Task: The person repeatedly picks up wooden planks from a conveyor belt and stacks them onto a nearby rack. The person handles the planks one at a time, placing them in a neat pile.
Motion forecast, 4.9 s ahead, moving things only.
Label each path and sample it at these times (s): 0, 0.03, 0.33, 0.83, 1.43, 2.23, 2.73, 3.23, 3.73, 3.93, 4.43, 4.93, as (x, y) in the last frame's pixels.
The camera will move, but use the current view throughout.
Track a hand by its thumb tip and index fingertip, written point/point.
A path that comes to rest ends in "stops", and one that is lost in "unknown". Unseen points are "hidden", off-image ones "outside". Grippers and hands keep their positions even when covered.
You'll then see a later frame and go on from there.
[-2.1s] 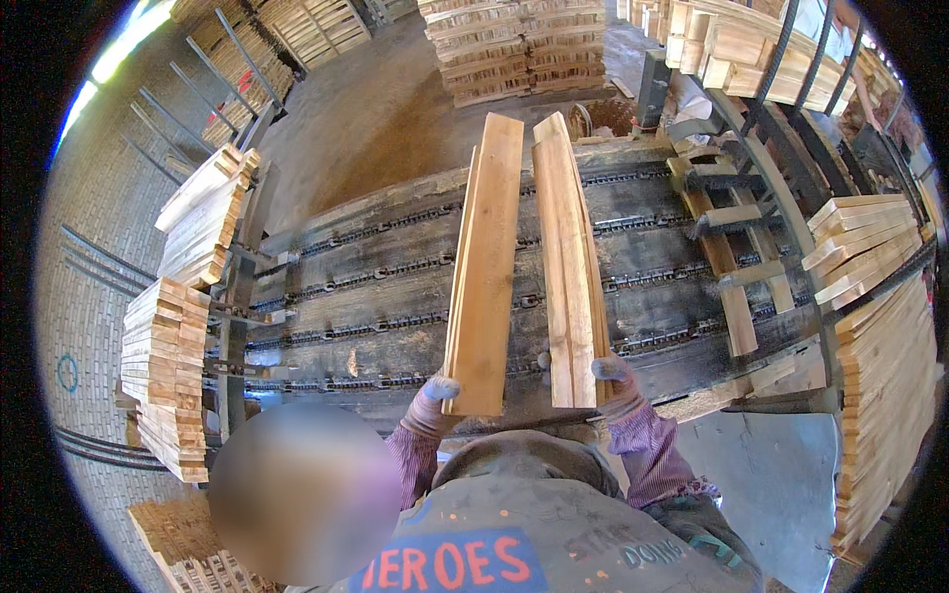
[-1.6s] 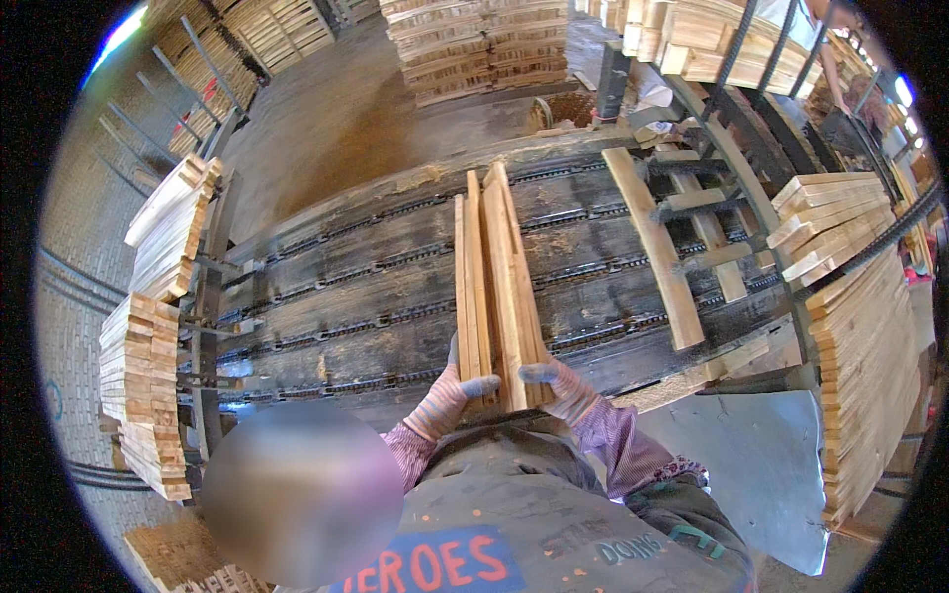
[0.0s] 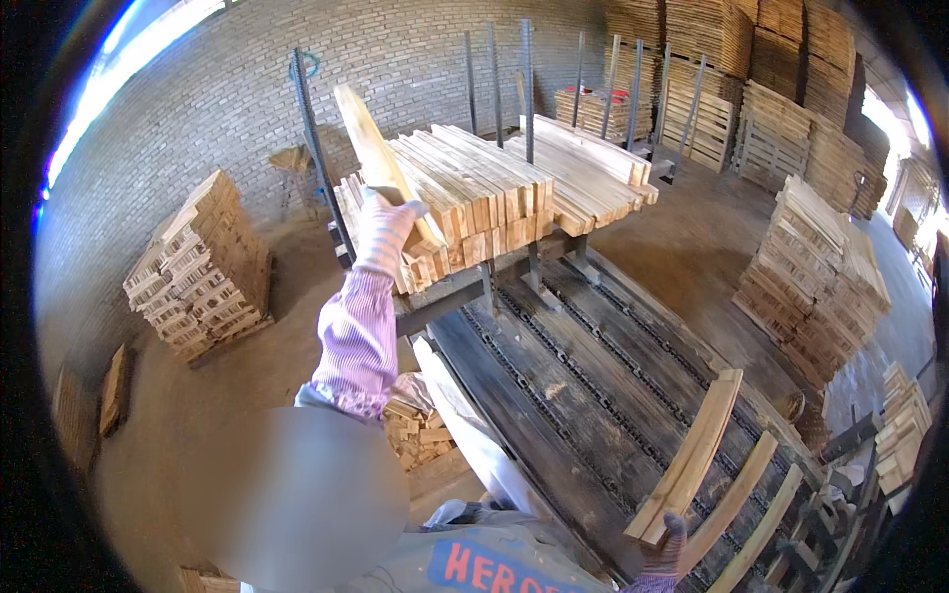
bundle of wooden planks: (383, 163) (382, 170) (395, 203) (395, 189) (395, 189) hidden hidden hidden hidden hidden hidden hidden
bundle of wooden planks: (691, 457) (688, 453) (691, 419) (657, 150) (571, 144) (580, 143) stops
wooden plank: (731, 501) (731, 501) (731, 501) (731, 501) (731, 501) (731, 501) (627, 403) (642, 404) hidden hidden hidden hidden
wooden planks: (762, 526) (762, 526) (762, 526) (762, 526) (762, 526) (762, 526) (689, 433) (659, 411) (705, 419) (703, 416) (717, 518) (770, 552)
reddish wooden plank: hidden hidden hidden hidden hidden (741, 412) (741, 412) (741, 412) (741, 412) (741, 412) (741, 412) (747, 451)
left hand: (425, 209)/(389, 188) (422, 207)/(390, 185) (435, 238)/(398, 191) (433, 250)/(398, 203) (430, 259)/(393, 208) (588, 494)/(608, 453) (570, 452)/(592, 440) (600, 448)/(606, 448) (593, 453)/(599, 457) (593, 461)/(599, 463) (667, 499)/(672, 471) (655, 478)/(664, 440)
right hand: (669, 514)/(665, 493) (666, 510)/(662, 489) (674, 472)/(669, 453) (650, 241)/(674, 214) (606, 171)/(610, 146) (650, 565)/(670, 560) (622, 484)/(667, 474) (611, 452)/(627, 445) (635, 473)/(684, 462) (645, 464)/(687, 458) (649, 576)/(675, 558) outside/(725, 591)

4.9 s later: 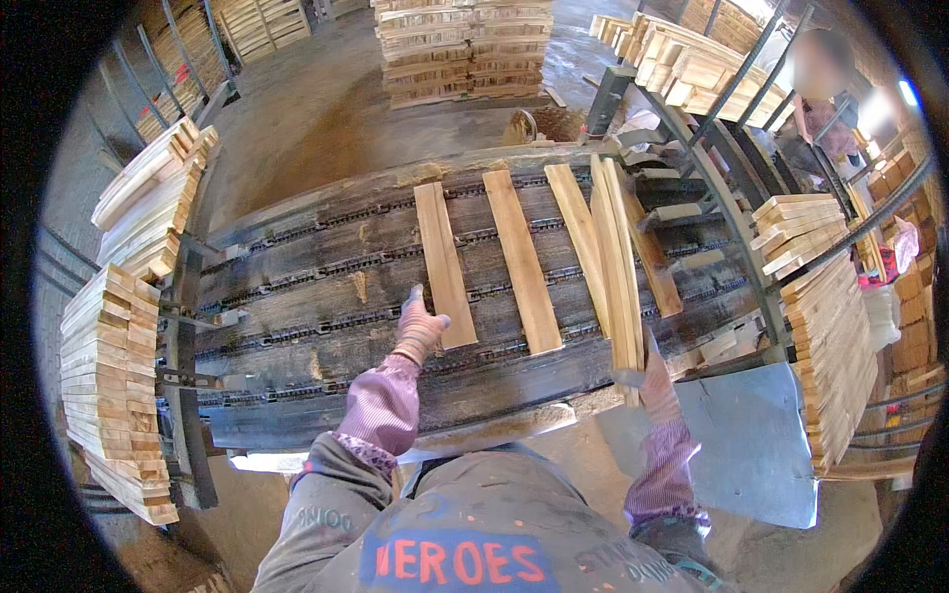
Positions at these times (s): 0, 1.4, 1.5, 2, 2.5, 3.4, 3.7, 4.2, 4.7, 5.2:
wooden planks: (620, 274) (508, 279) (496, 285) (458, 294) (548, 243) (486, 281) (519, 255) (518, 251) (556, 160) (482, 203)
wooden plank: (522, 259) (477, 283) (484, 297) hidden hidden hidden hidden hidden hidden hidden
wooden plank: (581, 245) (581, 245) (581, 245) (581, 245) (340, 300) (451, 294) hidden hidden hidden hidden
wooden plank: (652, 252) (652, 252) (652, 252) (652, 252) (652, 252) (652, 252) (652, 252) (314, 303) (326, 302) (227, 332)
wooden plank: hidden (577, 250) (577, 250) (577, 250) (577, 250) (577, 250) (577, 250) (577, 250) (346, 297) (259, 311)
left hand: (451, 320)/(422, 286) (507, 374)/(468, 319) (519, 384)/(478, 326) (453, 363)/(427, 328) (369, 351)/(361, 323) (463, 355)/(452, 340) (382, 354)/(341, 324) (330, 346)/(350, 332) (375, 351)/(342, 323) (262, 387)/(304, 344)
right hand: (612, 373)/(628, 325) (519, 354)/(517, 320) (519, 345)/(510, 324) (488, 339)/(482, 310) (564, 325)/(597, 275) (512, 346)/(499, 335) (525, 330)/(548, 293) (529, 324)/(561, 262) (505, 309)/(532, 248) (459, 319)/(465, 289)

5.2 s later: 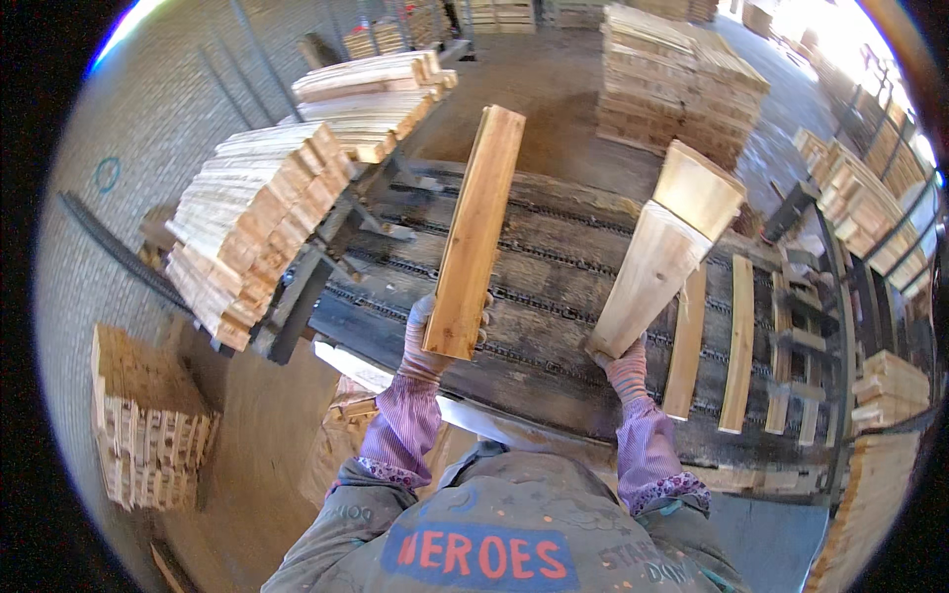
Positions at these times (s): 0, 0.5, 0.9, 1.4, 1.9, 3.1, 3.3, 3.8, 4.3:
wooden planks: (664, 252) (573, 258) (554, 264) (442, 106) (314, 79) (372, 84) stops
wooden plank: (474, 230) (238, 202) (152, 257) (169, 255) (188, 246) hidden hidden hidden hidden
wooden plank: (483, 234) (179, 230) (55, 302) hidden hidden hidden hidden hidden hidden
wooden plank: (687, 338) (687, 338) (687, 338) (687, 338) hidden (506, 251) (492, 254) (534, 266) (514, 252)
wooden plank: (738, 344) (738, 344) (738, 344) (738, 344) (738, 344) (738, 344) (738, 344) (533, 275) (523, 256)
wooden plank: (780, 353) (780, 353) (780, 353) (780, 353) (780, 353) (780, 353) (597, 271) (567, 245) (635, 270)
left hand: (422, 299)/(474, 287) (277, 328)/(261, 280) (189, 258)/(186, 266) (243, 283)/(203, 262) (247, 292)/(200, 269) (508, 338)/(496, 300) (493, 308)/(486, 282) (539, 347)/(522, 302) (498, 303)/(519, 304)
right hand: (601, 339)/(615, 317) (599, 357)/(607, 333) (595, 367)/(604, 339) (504, 214)/(518, 178) (366, 96)/(382, 61) (622, 421)/(641, 407) (606, 378)/(642, 357) (592, 360)/(605, 342) (620, 379)/(657, 352)

